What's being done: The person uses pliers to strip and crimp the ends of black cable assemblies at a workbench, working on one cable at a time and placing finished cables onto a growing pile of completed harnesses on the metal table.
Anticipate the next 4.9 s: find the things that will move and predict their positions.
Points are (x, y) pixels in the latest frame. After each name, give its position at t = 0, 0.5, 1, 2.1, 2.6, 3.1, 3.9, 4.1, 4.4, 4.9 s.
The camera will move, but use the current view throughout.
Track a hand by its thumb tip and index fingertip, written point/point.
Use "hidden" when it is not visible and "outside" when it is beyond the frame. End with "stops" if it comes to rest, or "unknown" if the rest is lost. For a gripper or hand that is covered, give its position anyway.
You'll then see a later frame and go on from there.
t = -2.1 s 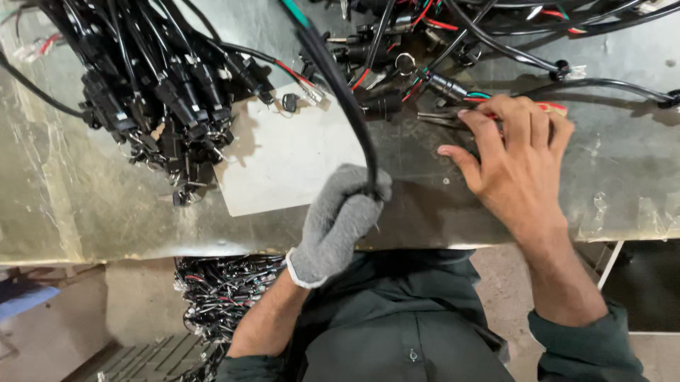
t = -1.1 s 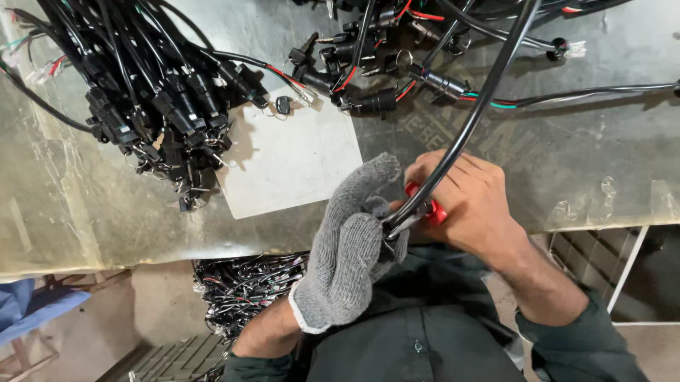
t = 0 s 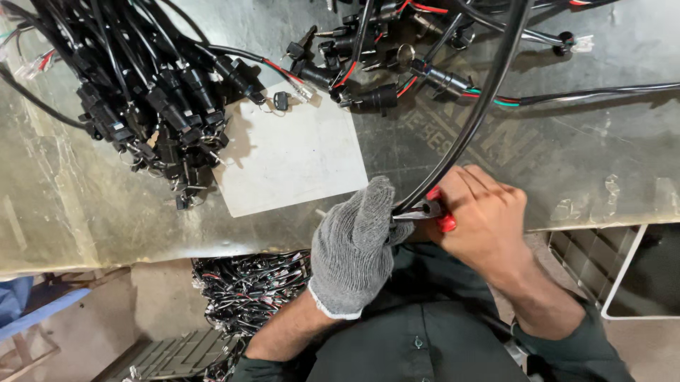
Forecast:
red and yellow long-nose pliers: (438, 210) (428, 210) (432, 204) (447, 144) (440, 152) stops
black ignition switch cable assembly: (473, 125) (475, 132) (499, 156) hidden hidden hidden hidden hidden hidden hidden
black ignition switch cable assembly: hidden hidden hidden (312, 40) (355, 249) (367, 233) (380, 115) (369, 181) (322, 214) (313, 193)
left hand: (386, 230)/(382, 183) (412, 245)/(393, 167) (412, 244)/(403, 170) (307, 121)/(307, 110) (375, 201)/(380, 183) (365, 225)/(370, 206) (370, 198)/(389, 163) (373, 196)/(364, 157) (379, 227)/(361, 191) (381, 215)/(367, 156)
right hand: (418, 212)/(435, 194) (409, 206)/(423, 188) (408, 213)/(422, 192) (417, 150)/(462, 118) (341, 321)/(322, 316) (381, 248)/(383, 214) (458, 169)/(438, 134) (388, 208)/(384, 182) (402, 207)/(398, 170) (419, 207)/(403, 175)

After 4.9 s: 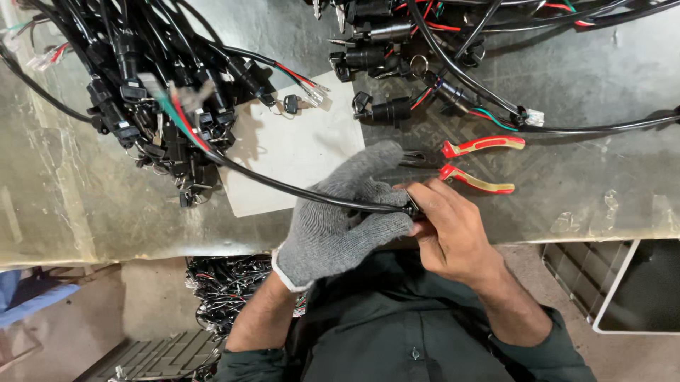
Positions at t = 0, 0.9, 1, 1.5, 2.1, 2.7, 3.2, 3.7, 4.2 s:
red and yellow long-nose pliers: (450, 161) (450, 161) (450, 161) (450, 161) (443, 204) (425, 204) (435, 217) (427, 214) (430, 208)
black ignition switch cable assembly: (319, 197) (319, 275) (333, 256) (320, 99) (459, 143) (441, 131) (478, 141) (453, 133) (471, 148)
left hand: (387, 223)/(376, 163) (397, 278)/(408, 245) (399, 260)/(407, 241) (343, 186)/(355, 158) (380, 243)/(387, 190) (407, 252)/(382, 182) (385, 239)/(381, 194) (395, 248)/(378, 183) (402, 254)/(391, 189)
right hand: (423, 216)/(410, 184) (397, 269)/(372, 251) (389, 263)/(366, 248) (397, 217)/(435, 167) (440, 205)/(427, 180) (408, 210)/(410, 183) (418, 223)/(431, 200) (404, 212)/(430, 196) (402, 223)/(415, 201)

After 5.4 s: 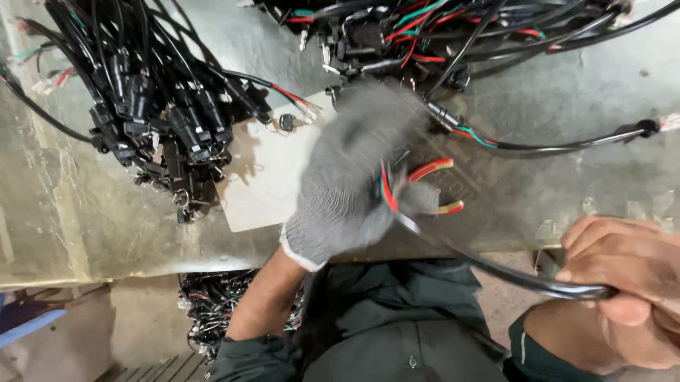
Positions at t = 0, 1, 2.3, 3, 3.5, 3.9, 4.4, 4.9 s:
red and yellow long-nose pliers: (416, 191) (416, 191) (416, 191) (416, 191) (416, 191) (416, 191) (416, 191) (405, 206)
black ignition switch cable assembly: (510, 276) (366, 264) (379, 213) (331, 183) (343, 154) (338, 183) (370, 174) (342, 110)
left hand: (434, 200)/(410, 116) (272, 187)/(319, 176) (379, 220)/(386, 199) (409, 226)/(394, 176) (400, 223)/(378, 169) (407, 239)/(415, 199) (407, 233)/(412, 226) (365, 205)/(377, 183)
right hand: (638, 281)/(575, 273) (379, 259)/(388, 243) (406, 223)/(397, 194) (433, 227)/(422, 189) (418, 213)/(411, 197) (420, 230)/(415, 224) (405, 242)/(386, 201) (409, 224)/(413, 185)

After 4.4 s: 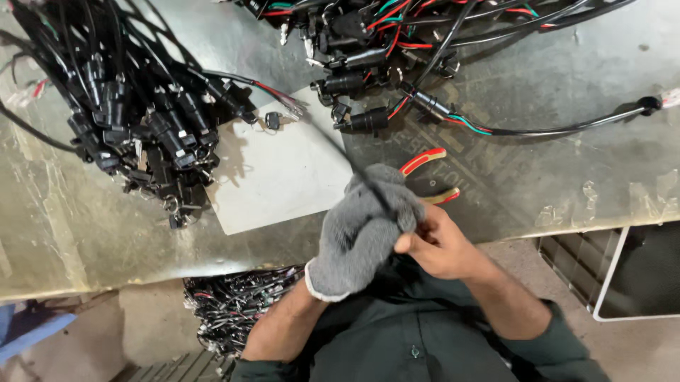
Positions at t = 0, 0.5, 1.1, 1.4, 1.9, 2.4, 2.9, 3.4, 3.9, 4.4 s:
red and yellow long-nose pliers: (412, 180) (397, 201) (421, 211) (424, 207) (423, 216) (419, 224) (418, 223) (417, 175) stops
black ignition switch cable assembly: (356, 172) (331, 106) (479, 161) (441, 162) (449, 132) (464, 137) (481, 193) hidden hidden hidden
black ignition switch cable assembly: (516, 133) (516, 133) (516, 133) (516, 133) (516, 133) (516, 133) (516, 133) (516, 133) (475, 165) (409, 280)
left hand: (400, 229)/(405, 221) (357, 202)/(368, 178) (389, 259)/(389, 199) (392, 275)/(376, 190) (397, 242)/(376, 190) (381, 233)/(381, 185) (399, 282)/(407, 206) (192, 152)/(71, 128) (437, 252)/(439, 205) (321, 252)/(364, 232)
right hand: (401, 236)/(380, 194) (405, 217)/(408, 177) (402, 209)/(423, 188) (398, 212)/(407, 196) (404, 218)/(422, 199) (409, 226)/(423, 202) (383, 236)/(400, 210) (443, 154)/(459, 122) (504, 186)/(514, 164) (368, 340)/(357, 303)

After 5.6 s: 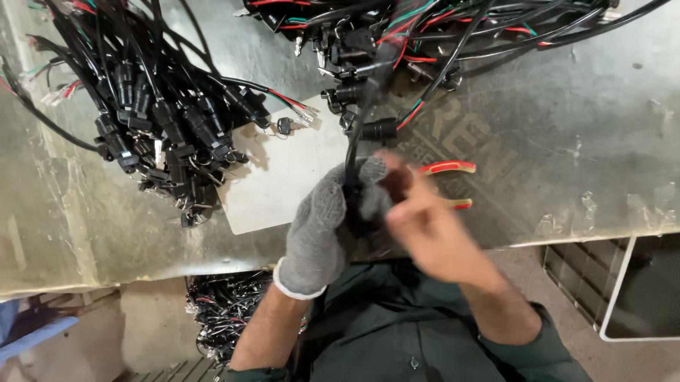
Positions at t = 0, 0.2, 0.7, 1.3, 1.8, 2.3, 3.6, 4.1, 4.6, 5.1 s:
red and yellow long-nose pliers: (433, 178) (433, 178) (433, 178) (433, 178) (433, 178) (433, 178) (429, 209) (427, 215) (438, 224) (424, 234)
black ignition switch cable assembly: (355, 133) (313, 192) (302, 228) (364, 138) (340, 241) (351, 128) (458, 166) (438, 151) (458, 155) (450, 147)
left hand: (348, 195)/(371, 177) (364, 216)/(366, 194) (386, 245)/(361, 200) (419, 235)/(392, 176) (398, 291)/(407, 270) (383, 210)/(393, 175) (371, 244)/(374, 190) (403, 264)/(377, 187) (403, 251)/(385, 203) (388, 241)/(390, 193)
right hand: (402, 219)/(396, 194) (382, 231)/(386, 198) (411, 233)/(396, 203) (420, 226)/(425, 229) (406, 281)/(378, 246) (409, 231)/(430, 175) (430, 202)/(417, 176) (409, 217)/(411, 194) (414, 223)/(437, 212) (407, 243)/(429, 215)

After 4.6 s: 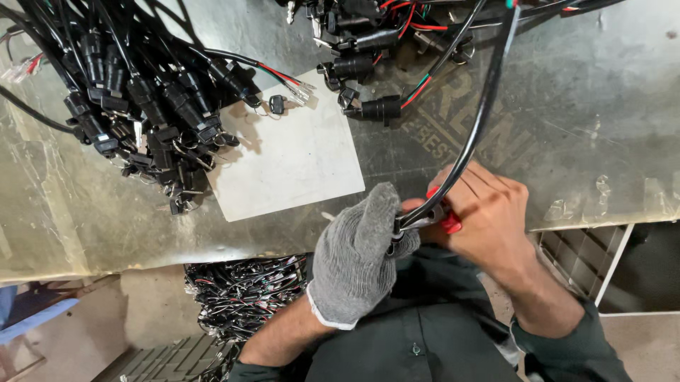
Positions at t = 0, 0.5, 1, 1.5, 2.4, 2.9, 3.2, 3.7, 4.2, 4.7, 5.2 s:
red and yellow long-nose pliers: (444, 211) (428, 222) (441, 215) (476, 152) (494, 143) stops
black ignition switch cable assembly: (473, 138) (463, 129) (500, 181) (191, 138) (140, 77) stops
black ignition switch cable assembly: (463, 30) (463, 30) (463, 30) (463, 30) (486, 138) (373, 240) (410, 218) (530, 279) (308, 188) (312, 217) (313, 209)
left hand: (405, 238)/(388, 189) (390, 227)/(393, 178) (415, 285)/(424, 199) (240, 166)/(175, 142) (371, 193)/(378, 179) (289, 196)/(320, 166) (411, 227)/(415, 230) (453, 292)/(455, 272) (380, 189)/(370, 163) (405, 230)/(382, 179) (392, 227)/(397, 184)
right hand: (416, 208)/(441, 196) (409, 228)/(432, 200) (395, 224)/(418, 208) (420, 169)/(473, 129) (474, 189)/(447, 206) (367, 241)/(378, 231) (448, 256)/(452, 209) outside/(627, 244) (404, 204)/(413, 168) (432, 213)/(416, 188) (418, 218)/(410, 188)

